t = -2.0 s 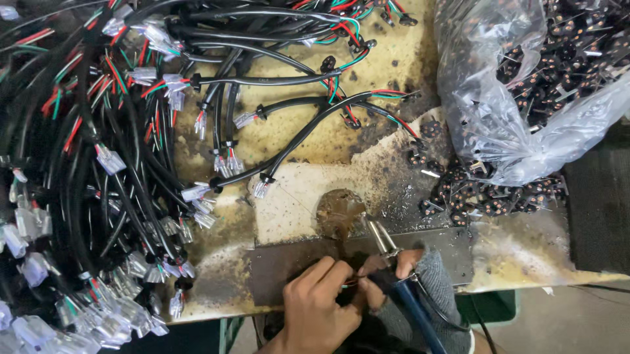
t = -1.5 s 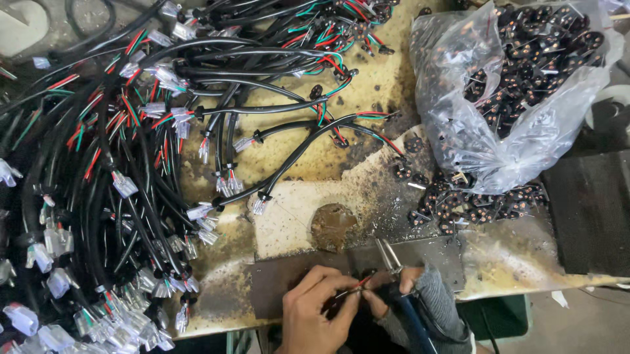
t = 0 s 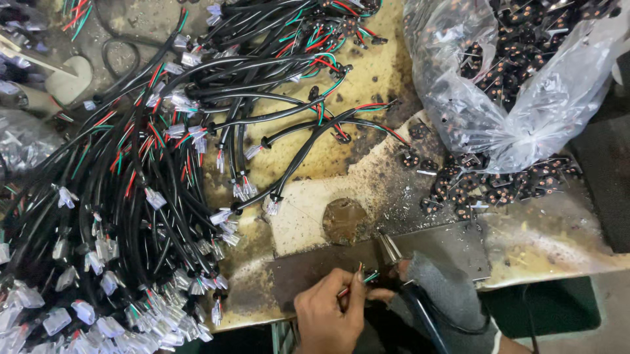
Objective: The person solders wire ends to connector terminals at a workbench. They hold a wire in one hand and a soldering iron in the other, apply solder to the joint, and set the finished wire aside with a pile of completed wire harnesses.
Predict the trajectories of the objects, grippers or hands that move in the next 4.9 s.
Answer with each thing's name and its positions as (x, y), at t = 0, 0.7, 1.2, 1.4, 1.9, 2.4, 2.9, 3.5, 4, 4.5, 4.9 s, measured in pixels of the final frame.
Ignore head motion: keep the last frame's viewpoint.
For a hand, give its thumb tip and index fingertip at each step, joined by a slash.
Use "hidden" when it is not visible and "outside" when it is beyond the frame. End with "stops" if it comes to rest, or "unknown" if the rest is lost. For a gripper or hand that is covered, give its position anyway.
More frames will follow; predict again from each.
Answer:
soldering iron with blue handle: (411, 293) (413, 294) (413, 316) (409, 320) (434, 314) (424, 317) (448, 319) (437, 316) (439, 313) (422, 306) (402, 305)
black wire harness with clear terminals: (343, 291) (344, 292) (347, 295) (346, 294) (350, 291) (348, 287) (350, 286) (350, 289) (348, 290) (348, 289) (356, 273)
right hand: (389, 306)/(407, 285) (383, 301)/(397, 280) (407, 310)/(412, 297) (395, 328)/(401, 314) (422, 293)/(428, 276) (417, 311)/(415, 298) (422, 298)/(429, 290) (421, 303)/(425, 285) (421, 304)/(434, 287) (409, 320)/(415, 301) (408, 322)/(382, 307)

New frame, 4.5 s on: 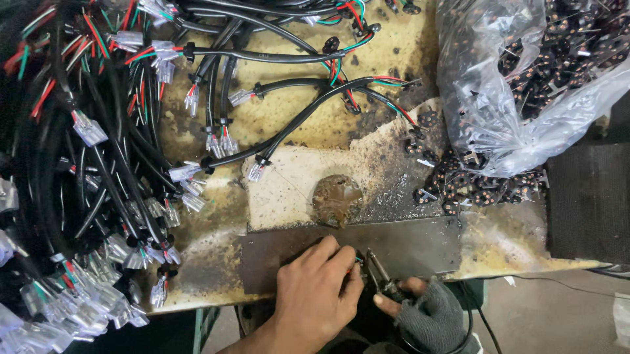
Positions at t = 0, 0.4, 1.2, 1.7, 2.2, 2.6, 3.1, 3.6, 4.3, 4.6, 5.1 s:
soldering iron with blue handle: (398, 295) (387, 294) (386, 293) (398, 291) (413, 294) (416, 290) (422, 292) (428, 292) (477, 183) (472, 236) (398, 253)
black wire harness with clear terminals: (348, 276) (355, 262) (342, 278) (341, 271) (342, 261) (343, 260) (346, 260) (345, 260) (331, 261) (343, 265) (344, 269)
small round black connector: hidden hidden hidden hidden hidden hidden hidden hidden hidden (407, 229) (417, 221)
left hand: (357, 270)/(346, 269) (359, 271)/(350, 266) (353, 268)/(348, 263) (352, 268)/(347, 259) (346, 258)/(341, 254) (345, 258)/(339, 254) (347, 256)/(340, 254) (350, 255)/(341, 251) (351, 259)/(346, 246) (359, 266)/(350, 255) (356, 270)/(352, 257)
right hand: (383, 308)/(392, 289) (388, 311)/(369, 295) (383, 313)/(369, 300) (388, 316)/(384, 299) (401, 293)/(397, 281) (400, 282)/(400, 273) (409, 283)/(407, 273) (419, 275)/(422, 265) (450, 164)/(464, 160) (418, 234)/(449, 217) (413, 267)/(417, 255)

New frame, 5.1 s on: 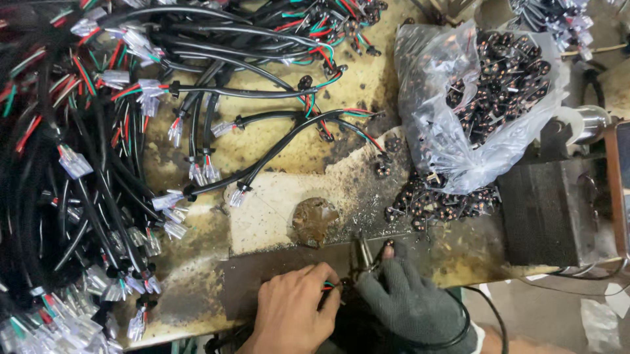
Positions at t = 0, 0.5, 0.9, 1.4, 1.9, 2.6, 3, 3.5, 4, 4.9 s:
soldering iron with blue handle: (372, 275) (454, 250) (415, 274) (418, 277) (399, 278) (394, 278) (398, 281) (411, 282) (439, 271) (397, 273)
black wire harness with clear terminals: (323, 294) (328, 286) (329, 286) (331, 291) (332, 292) (324, 302) (279, 321) (296, 85) stops
black wire harness with clear terminals: hidden hidden hidden hidden hidden hidden hidden hidden (378, 291) (340, 280)
small round black connector: (388, 244) (402, 230) (380, 251) (381, 263) (363, 273) (364, 275) (361, 275) (363, 269) (348, 266) (348, 266)
left hand: (334, 294)/(330, 282) (340, 278)/(336, 267) (346, 280)/(340, 269) (347, 285)/(341, 275) (351, 288)/(342, 281) (348, 291)/(342, 273) (304, 330)/(292, 325) (162, 183)/(134, 188) (357, 316)/(359, 284) (347, 284)/(345, 271)
right hand: (386, 288)/(389, 276) (415, 237)/(453, 226) (393, 277)/(389, 256) (397, 265)/(418, 255) (363, 276)/(391, 258) (360, 277)/(387, 258) (365, 279)/(394, 261) (384, 280)/(410, 266) (406, 269)/(428, 260) (360, 272)/(390, 251)

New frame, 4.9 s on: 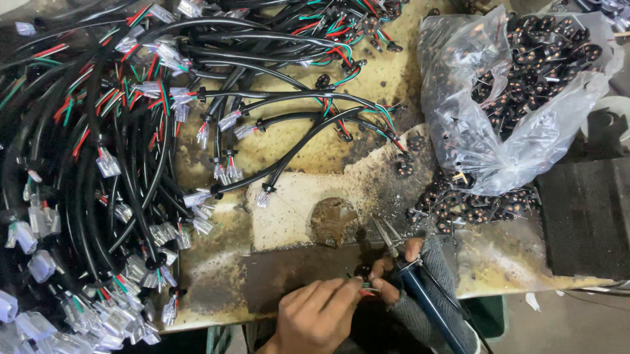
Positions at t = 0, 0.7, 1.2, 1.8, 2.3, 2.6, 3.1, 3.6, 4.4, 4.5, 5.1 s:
soldering iron with blue handle: (412, 281) (412, 292) (424, 292) (410, 292) (395, 300) (421, 309) (407, 326) (418, 315) (410, 326) (420, 323) (419, 331)
black wire harness with clear terminals: (350, 287) (336, 295) (334, 305) (310, 270) (329, 295) (332, 297) (336, 296) (337, 292) stops
left hand: (358, 292)/(355, 278) (358, 292)/(353, 277) (364, 292)/(358, 286) (328, 253)/(320, 249) (352, 284)/(346, 277) (353, 285)/(348, 275) (354, 286)/(347, 280) (354, 283)/(345, 276) stops
right hand: (375, 279)/(406, 258) (375, 282)/(411, 270) (381, 277)/(418, 269) (374, 283)/(405, 270) (388, 276)/(390, 276) (398, 295)/(423, 275) (386, 333)/(394, 319) (396, 311)/(404, 293) (399, 302)/(402, 294) (393, 300)/(395, 301) (410, 313)/(416, 331)

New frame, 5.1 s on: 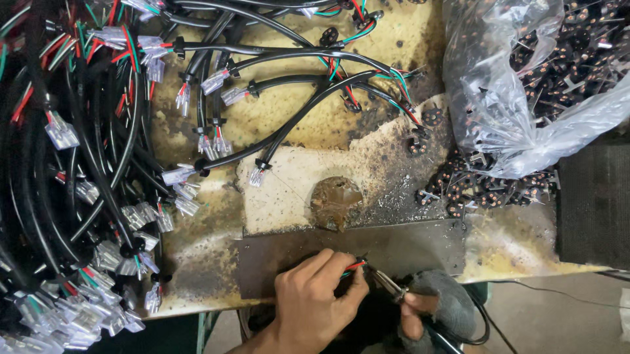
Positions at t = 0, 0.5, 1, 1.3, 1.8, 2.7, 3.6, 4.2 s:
soldering iron with blue handle: (419, 315) (424, 310) (431, 304) (399, 293) (425, 289) (416, 276) (407, 295) (400, 288)
black wire harness with clear terminals: (342, 282) (342, 284) (343, 281) (343, 288) (348, 287) (339, 298) (333, 297) (327, 298)
small round black connector: (361, 260) (361, 260) (361, 260) (361, 264) (364, 261) (368, 278) (360, 281) (357, 272)
left hand: (359, 271)/(350, 264) (359, 272)/(351, 266) (360, 273)/(349, 270) (361, 275)/(346, 275) (366, 275)/(348, 276) (367, 284)/(362, 279) (353, 274)/(344, 277) (359, 293)/(349, 294)
right hand: (411, 297)/(416, 315) (409, 288)/(411, 278) (413, 284)/(412, 277) (385, 304)/(398, 293) (408, 280)/(391, 267) (377, 273)/(410, 252) (415, 262)/(403, 271) (375, 287)/(393, 267)

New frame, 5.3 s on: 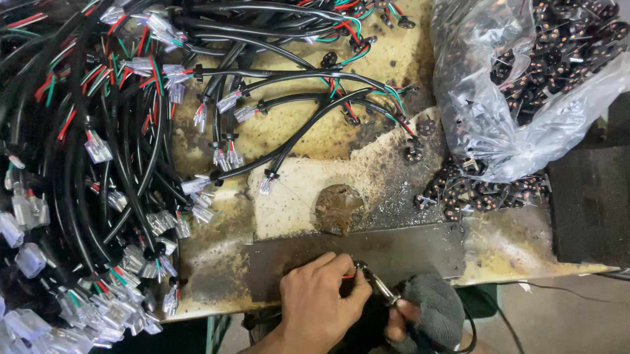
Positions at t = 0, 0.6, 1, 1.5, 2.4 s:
soldering iron with blue handle: (406, 317) (419, 311) (417, 315) (430, 308) (426, 306)
right hand: (390, 316)/(401, 303) (411, 294)/(421, 281) (409, 307)/(415, 292) (410, 294)/(407, 285) (413, 298)/(419, 286)

